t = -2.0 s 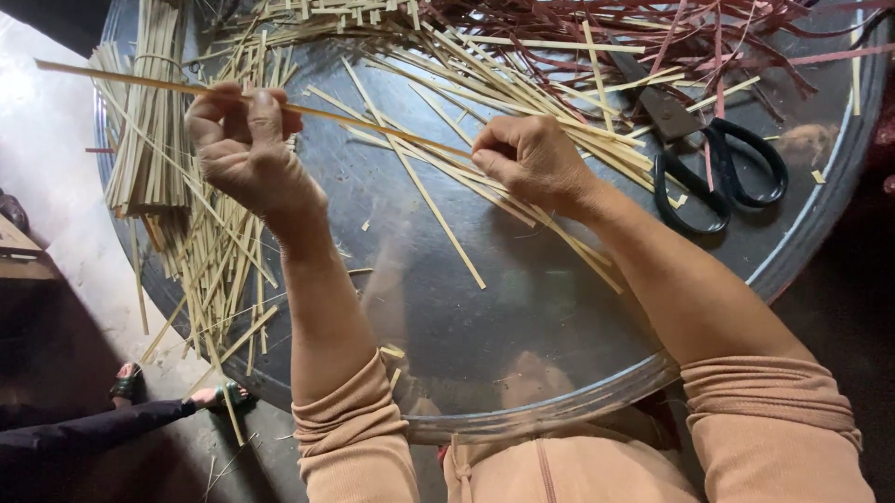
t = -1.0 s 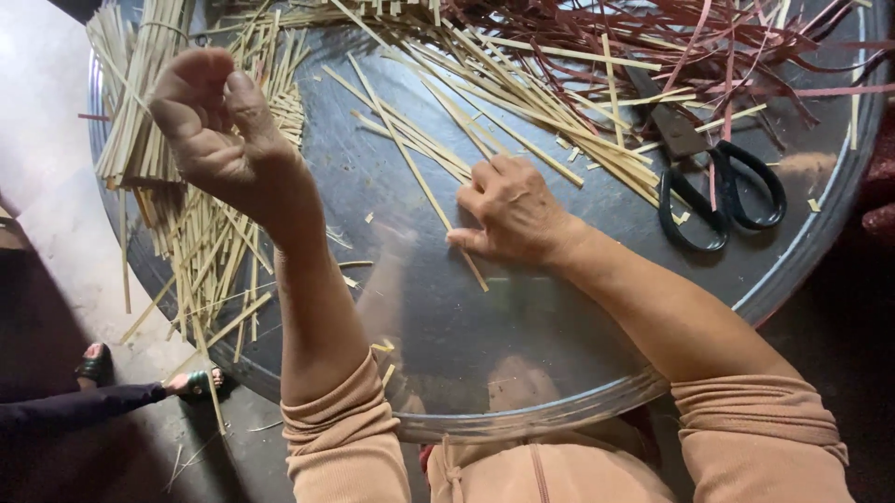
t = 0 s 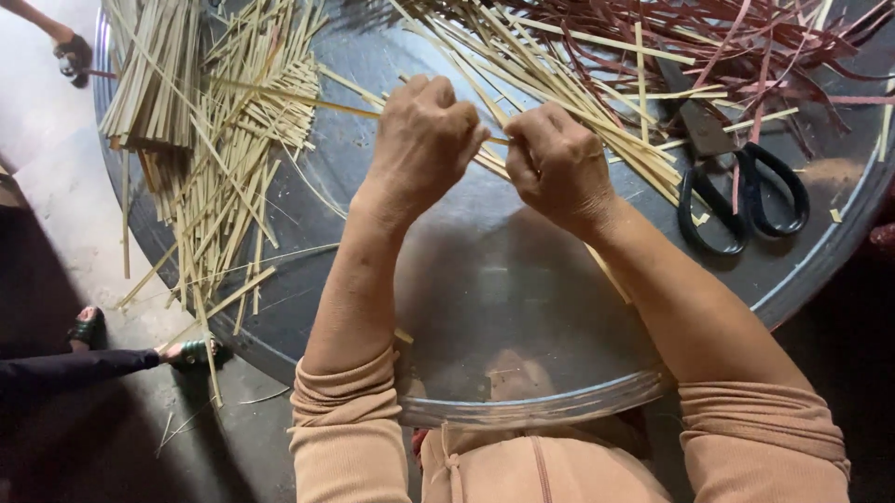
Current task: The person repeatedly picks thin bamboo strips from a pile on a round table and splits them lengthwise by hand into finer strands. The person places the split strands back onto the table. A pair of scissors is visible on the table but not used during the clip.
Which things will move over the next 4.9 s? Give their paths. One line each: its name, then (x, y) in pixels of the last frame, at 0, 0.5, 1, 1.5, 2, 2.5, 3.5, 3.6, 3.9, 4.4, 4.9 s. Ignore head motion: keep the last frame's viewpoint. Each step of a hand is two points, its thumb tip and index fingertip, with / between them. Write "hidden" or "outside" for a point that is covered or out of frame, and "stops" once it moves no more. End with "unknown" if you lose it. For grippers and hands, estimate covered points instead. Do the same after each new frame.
thin yellow bamboo strip: (364, 113) (321, 128) (327, 172) (310, 164) (313, 190) (347, 207) (351, 162) (342, 147) (333, 137) (358, 140) (387, 110)
left hand: (486, 127)/(459, 130) (428, 113)/(409, 129) (482, 134)/(474, 138) (485, 149)/(482, 151) (483, 158)/(490, 161) (501, 177)/(522, 167) (522, 141)/(516, 147) (528, 147)/(517, 156) (512, 156)/(497, 168) (526, 186)/(510, 188) (538, 153)/(519, 151)
right hand: (520, 135)/(514, 137) (529, 127)/(524, 136) (520, 130)/(517, 119) (517, 133)/(515, 140) (534, 130)/(534, 141) (547, 126)/(539, 134) (543, 142)/(531, 147) (534, 150)/(527, 152) (525, 156)/(515, 157) (530, 186)/(523, 194) (535, 153)/(523, 157)

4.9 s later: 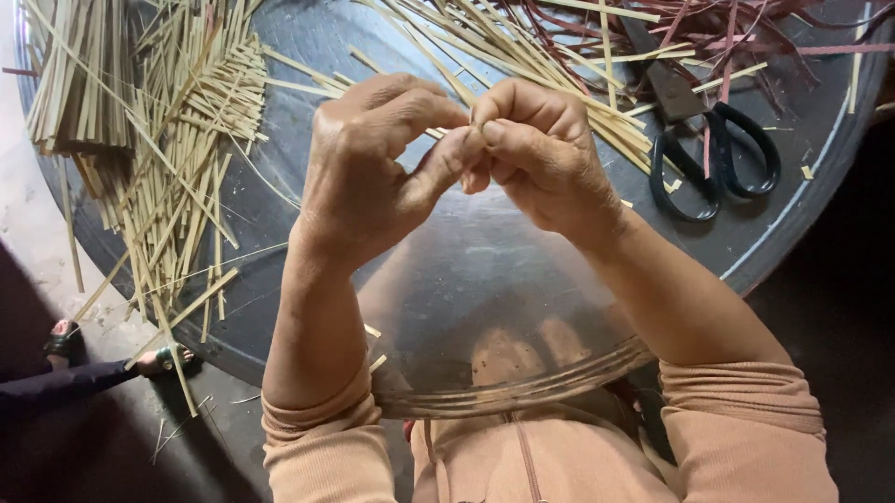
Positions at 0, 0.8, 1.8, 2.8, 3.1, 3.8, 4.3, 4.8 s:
thin yellow bamboo strip: (329, 94) (330, 96) (271, 71) (435, 110) (349, 56) (447, 97) (305, 95) (272, 91)
fine pale bamboo shaving: hidden hidden (464, 147) hidden hidden (505, 211) (451, 177) (441, 177)
left hand: (484, 131)/(465, 129) (414, 88)/(405, 125) (298, 56)/(301, 99) (468, 120)/(469, 115) (381, 49)/(382, 80) (456, 108)/(443, 119) (325, 89)/(326, 115) (287, 81)/(302, 86)
right hand: (485, 131)/(474, 136) (498, 119)/(488, 121) (480, 149)/(488, 171) (463, 136)/(456, 168) (443, 165)/(447, 179) (456, 153)/(458, 177) (453, 179)/(460, 207) (438, 179)/(456, 208)

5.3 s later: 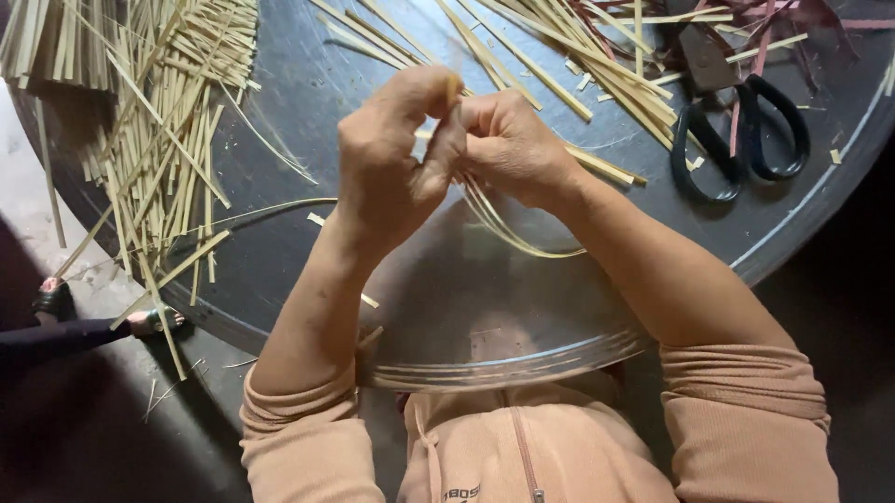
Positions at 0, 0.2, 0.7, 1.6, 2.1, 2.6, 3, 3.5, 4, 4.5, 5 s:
thin yellow bamboo strip: (450, 84) (415, 50) (326, 23) (251, 63) (290, 90) (401, 104) (435, 121) stops
fine pale bamboo shaving: (487, 217) (492, 210) (478, 255) (486, 275) (518, 252) hidden hidden hidden hidden hidden hidden
thin yellow bamboo strip: hidden hidden hidden hidden hidden hidden hidden hidden (424, 21) (288, 74) (302, 66)
left hand: (445, 111)/(454, 105) (433, 91)/(430, 92) (361, 60)/(350, 47) (244, 49)/(250, 47) (270, 61)/(269, 58) (434, 127)/(397, 90) (461, 149)/(431, 97) (496, 154)/(495, 119) (488, 147)/(468, 108) (371, 70)/(376, 71) (341, 61)/(344, 62)
right hand: (428, 136)/(444, 165) (448, 135)/(451, 152) (435, 136)/(445, 163) (431, 198)/(437, 213) (516, 50)/(526, 83) outside outside (517, 70)/(530, 72) (513, 80)/(527, 101) (522, 100)/(532, 116) (559, 60)/(554, 62)

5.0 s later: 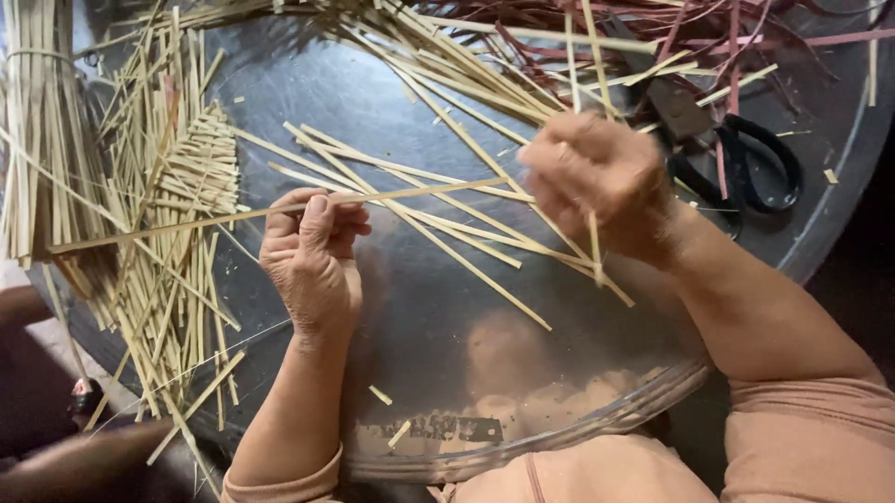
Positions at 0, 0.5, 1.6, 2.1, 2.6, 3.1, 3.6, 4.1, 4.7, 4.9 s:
thin yellow bamboo strip: (280, 211) (393, 195) (489, 91) (422, 118) (475, 169) hidden hidden hidden hidden hidden
fine pale bamboo shaving: (587, 175) (565, 149) (799, 126) hidden hidden hidden hidden hidden hidden hidden
bunch of pale bamboo strips: (482, 87) (482, 87) (482, 87) (482, 87) (482, 87) (470, 165) (447, 205) stops
thin yellow bamboo strip: hidden hidden hidden hidden hidden hidden (402, 168) (329, 234) (328, 216) (327, 212)
left hand: (317, 196)/(320, 195) (414, 243)/(421, 237) (488, 284)/(486, 289) (515, 294)/(523, 240) (523, 297)/(534, 253) (519, 285)/(507, 239) (495, 266)/(471, 228) (349, 219)/(367, 207) (351, 216)/(312, 182) (347, 215)/(271, 178)
right hand: (531, 160)/(526, 164) (515, 191)/(521, 202) outside unknown

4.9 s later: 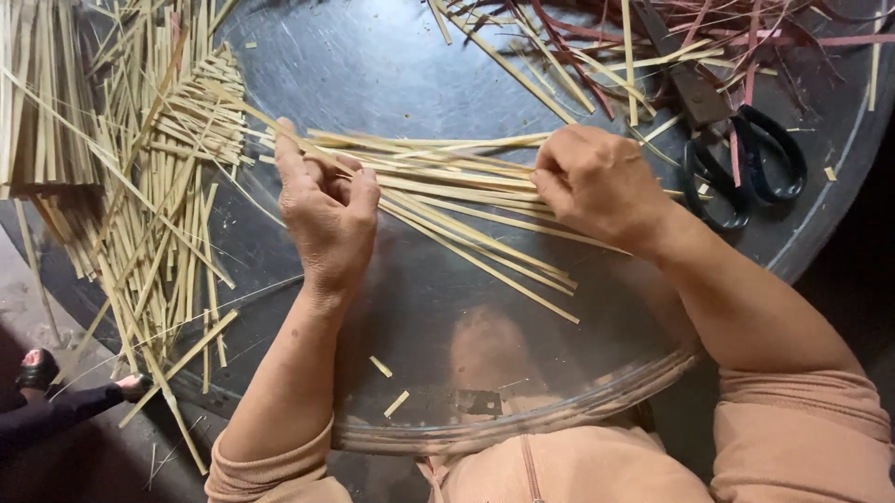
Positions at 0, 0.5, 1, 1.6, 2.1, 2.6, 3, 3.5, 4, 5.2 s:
thin yellow bamboo strip: hidden (446, 136) (315, 158) (278, 160) (267, 253) (302, 287) (339, 265) (381, 297) (411, 291) (448, 208)
left hand: (363, 172)/(287, 126) (389, 169)/(341, 127) (227, 144)/(237, 137) (366, 164)/(375, 156) (469, 222)/(483, 213) (496, 218)/(493, 214) (526, 198)/(525, 214) (576, 241)/(571, 193) (585, 253)/(590, 201) (584, 264)/(574, 241)
right hand: (534, 173)/(547, 175) (519, 165)/(515, 165) (523, 162)/(525, 171) (514, 166)/(524, 183) (502, 212)/(502, 223) (540, 182)/(537, 195) (567, 172)/(566, 189) (582, 193)/(587, 199) (606, 218)/(592, 197) (603, 269)/(588, 279)

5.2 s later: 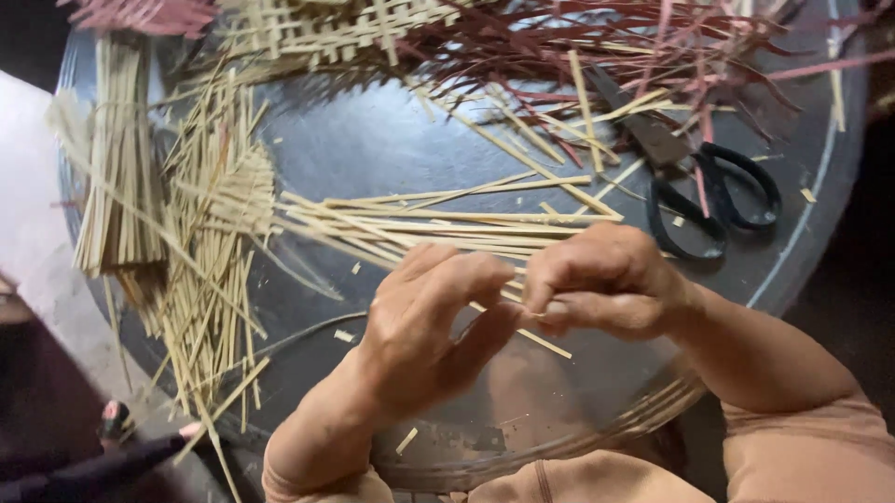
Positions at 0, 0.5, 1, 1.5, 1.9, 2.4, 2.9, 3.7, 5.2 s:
thin yellow bamboo strip: (406, 265) (383, 248) (442, 211) (449, 180) (463, 182) (458, 175) (459, 175) (374, 180) (519, 246)
left hand: (516, 304)/(505, 286) (515, 301)/(513, 298) (513, 319)/(510, 295) (465, 280)/(475, 268) (524, 268)/(523, 264) (454, 185)/(460, 187) (476, 207)/(485, 195) (360, 173)/(370, 170) (498, 208)/(511, 191)
right hand: (542, 307)/(538, 316) (553, 299)/(550, 310) (562, 295)/(555, 302) (590, 236)/(563, 234) (541, 267)/(529, 266) (520, 267)/(532, 270) (529, 275)/(546, 274) (515, 264)/(520, 277) (515, 232)/(495, 228)

